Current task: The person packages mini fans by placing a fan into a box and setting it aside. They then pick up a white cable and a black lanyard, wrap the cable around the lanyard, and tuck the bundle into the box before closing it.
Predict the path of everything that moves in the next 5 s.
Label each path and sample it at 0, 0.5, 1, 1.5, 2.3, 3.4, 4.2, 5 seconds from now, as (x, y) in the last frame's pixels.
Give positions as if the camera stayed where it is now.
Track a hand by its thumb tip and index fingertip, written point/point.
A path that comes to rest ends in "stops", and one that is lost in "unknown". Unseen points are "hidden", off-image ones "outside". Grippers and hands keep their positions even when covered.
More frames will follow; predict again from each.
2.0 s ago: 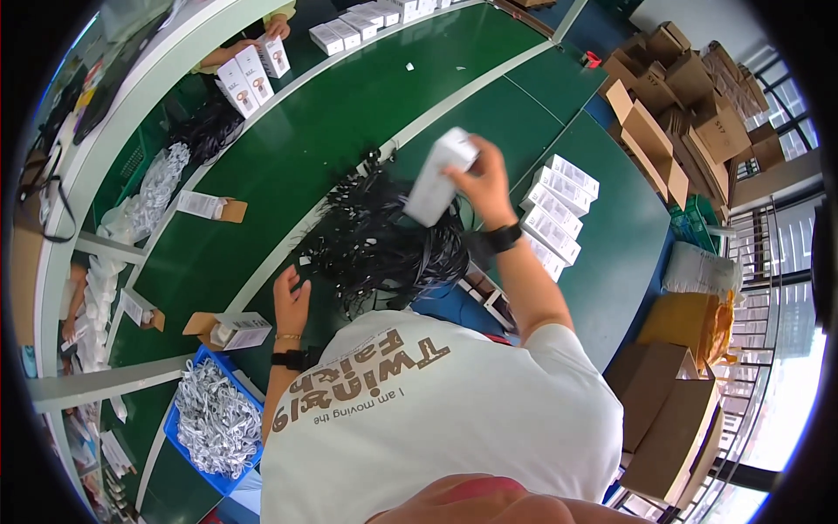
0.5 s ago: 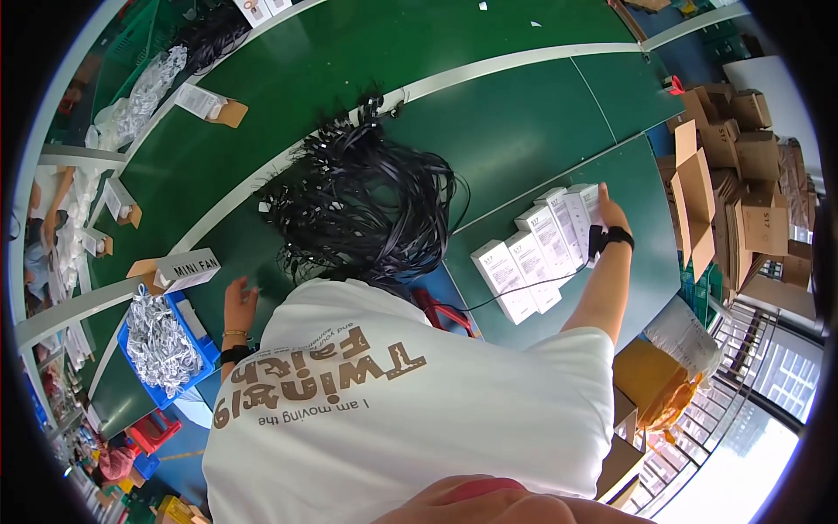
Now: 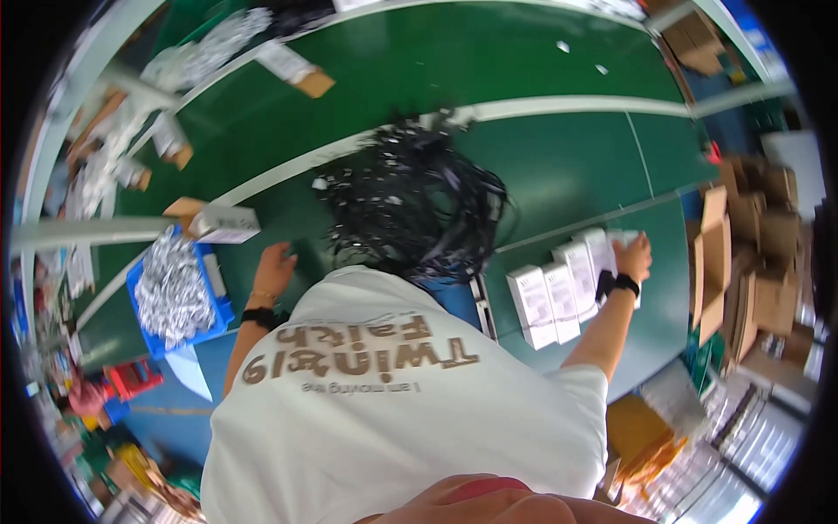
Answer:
white mini fan box: (623, 249) (604, 281) stops
black lanyard: hidden (426, 191) (234, 247) (230, 231) (230, 228) (240, 236) (230, 259) (242, 225)
left hand: (293, 259)/(286, 245) (272, 251)/(268, 234) (283, 274)/(290, 235) (219, 262)/(237, 256) (207, 231)/(215, 216) (230, 233)/(245, 210) (234, 276)/(235, 278) (164, 257)/(164, 251)
right hand: (610, 240)/(638, 229) (411, 201)/(417, 195) (202, 269)/(193, 258) (257, 178)/(230, 159) (277, 240)/(268, 220) (347, 168)/(346, 150) (209, 247)/(220, 244) (247, 224)/(242, 223)

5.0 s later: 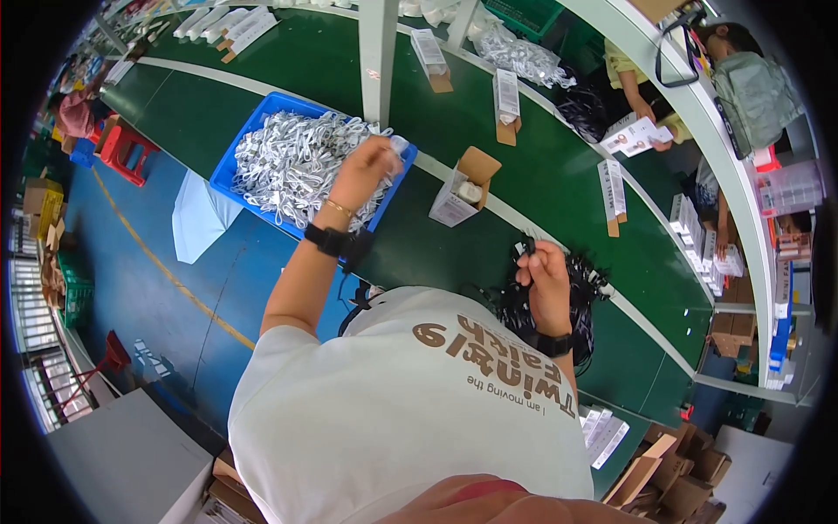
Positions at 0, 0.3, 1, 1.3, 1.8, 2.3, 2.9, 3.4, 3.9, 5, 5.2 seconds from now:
black lanyard: (530, 249) (499, 244) (510, 262) (490, 249) (495, 233) (487, 264) (494, 169) (476, 198) (466, 207) (468, 218) (459, 217)
coiled white cable: (395, 147) (502, 228) (504, 272) (483, 243) (492, 224) (490, 271) (494, 171) (475, 200) hidden hidden hidden
left hand: (390, 155)/(395, 151) (493, 227)/(494, 218) (488, 269)/(491, 257) (484, 250)/(488, 239) (483, 228)/(482, 218) (476, 267)/(480, 261) (459, 197)/(454, 162) (462, 217)/(470, 170) (457, 229)/(466, 187) unknown
right hand: (538, 255)/(532, 248) (503, 233)/(499, 225) (512, 247)/(512, 238) (491, 261)/(494, 257) (501, 243)/(504, 242) (491, 244)/(484, 230) (490, 176)/(490, 159) (481, 202)/(486, 198) (471, 209)/(472, 202) (457, 220)/(462, 214) (463, 219)/(465, 214)

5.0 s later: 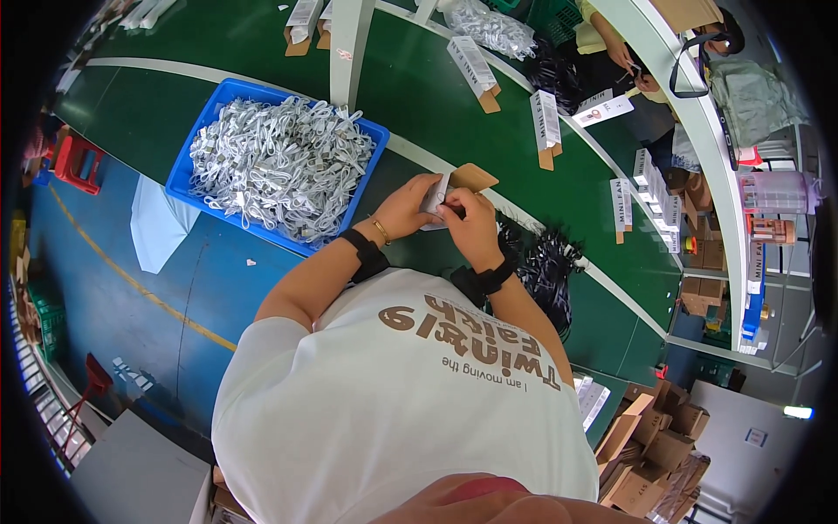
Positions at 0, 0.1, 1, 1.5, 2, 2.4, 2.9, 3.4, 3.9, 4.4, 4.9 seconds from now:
white mini fan box: hidden hidden (451, 197) (459, 191) (451, 204) (450, 202) (454, 205) (546, 263) (588, 395) (581, 404) (581, 404)
white mini fan box: (301, 22) (301, 22) (301, 22) (301, 22) (301, 22) (301, 22) (301, 22) (301, 22) (301, 22) (301, 22) (392, 37)
white mini fan box: (326, 22) (326, 22) (326, 22) (326, 22) (326, 22) (326, 22) (326, 22) (326, 22) (326, 22) (326, 22) (427, 49)
right hand: (440, 209)/(445, 203) (446, 208)/(448, 203) (473, 225)/(464, 199) (463, 227)/(473, 196) (467, 201)/(464, 182) (451, 217)/(450, 194) (441, 226)/(443, 197) (512, 251)/(551, 242) (575, 392)/(583, 382) (549, 252)/(556, 241) (466, 191)/(464, 182)

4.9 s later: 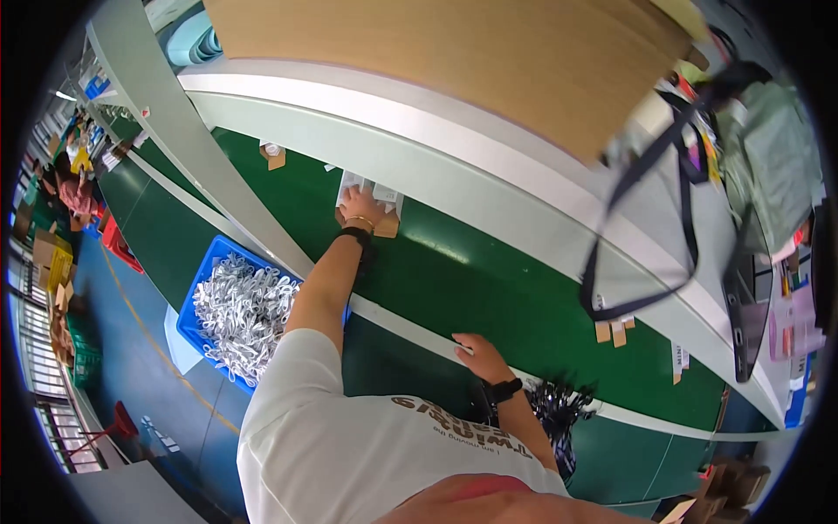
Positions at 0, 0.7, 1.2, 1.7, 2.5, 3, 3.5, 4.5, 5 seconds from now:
white mini fan box: (351, 194) (377, 194) (408, 282) (432, 387) (437, 389) (454, 372) stops
white mini fan box: (386, 206) (404, 209) (441, 288) (445, 338) (416, 360) (420, 350) stops
black lanyard: hidden hidden hidden hidden hidden hidden (530, 450) (510, 433) (433, 421)
left hand: (382, 205)/(372, 192) (384, 211)/(367, 187) (412, 313)/(398, 272) (438, 355)/(442, 338) (415, 377)/(419, 349) (407, 374)/(402, 331) (410, 421)/(424, 390) (408, 433)/(417, 433) (408, 417)/(411, 409)
right hand: (458, 350)/(457, 338) (467, 365)/(467, 353) (461, 349)/(472, 327) (455, 376)/(461, 357) (437, 397)/(457, 369) (456, 411)/(473, 389) (523, 450)/(528, 448) (595, 437)/(619, 416) (451, 435)/(446, 428)

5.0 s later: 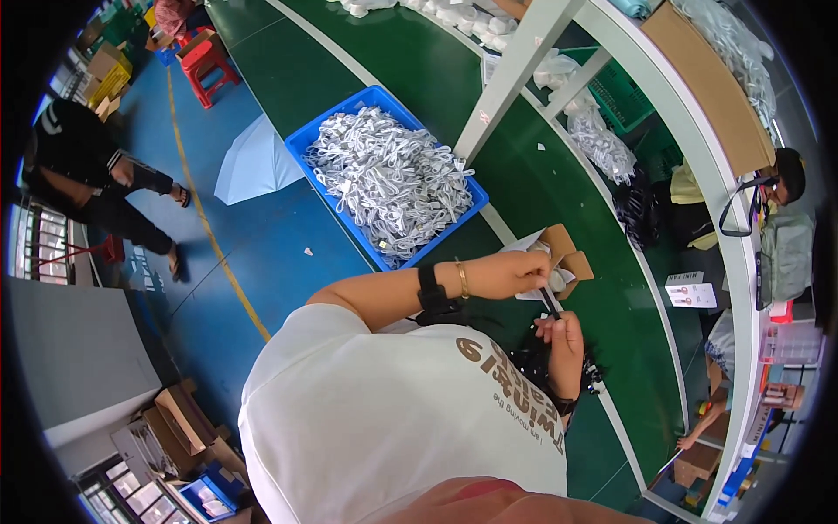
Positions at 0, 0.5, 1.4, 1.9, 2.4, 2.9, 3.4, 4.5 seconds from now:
white mini fan box: (560, 275) (560, 275) (560, 275) (560, 275) (560, 275) (552, 305) (552, 326) (546, 308)
black lanyard: (550, 300) (576, 339) (529, 293) (537, 303) (560, 283) (537, 307) hidden hidden
coiled white cable: hidden (446, 159) (532, 279) (537, 294) (564, 283) (552, 303) hidden hidden
left hand: (541, 286)/(542, 283) (460, 178)/(456, 170) (524, 279)/(530, 273) (533, 301)/(534, 292) (546, 292)/(558, 283) (532, 311)/(562, 283) (530, 330)/(559, 303) (523, 305)/(547, 281)
right hand: (555, 319)/(546, 315) (584, 346)/(577, 337) (521, 300)/(519, 292) (538, 317)/(538, 310) (559, 287)/(560, 269) (533, 317)/(542, 308) (544, 334)/(550, 330) (534, 315)/(554, 303)

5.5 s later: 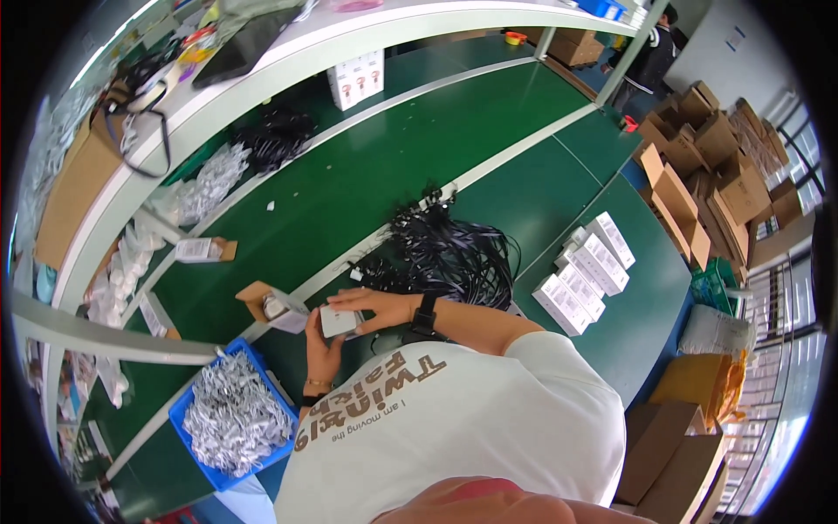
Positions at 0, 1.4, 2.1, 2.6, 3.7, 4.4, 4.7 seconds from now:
white mini fan box: (339, 320) (388, 279) (595, 287) (595, 287) (595, 287) hidden hidden
black lanyard: hidden hidden hidden (432, 240) (364, 304) (334, 276) (338, 318)
left hand: (340, 335)/(319, 308) (358, 323)/(349, 297) (372, 344)/(369, 342) (341, 328)/(332, 317) (354, 310)/(350, 302) (302, 327)/(314, 332) (328, 332)/(328, 330)
right hand: (356, 329)/(332, 309) (391, 279)/(392, 247) (494, 261)/(494, 258) (429, 244)/(431, 238) (365, 307)/(350, 295) (397, 180)/(380, 160) (367, 280)/(338, 256)

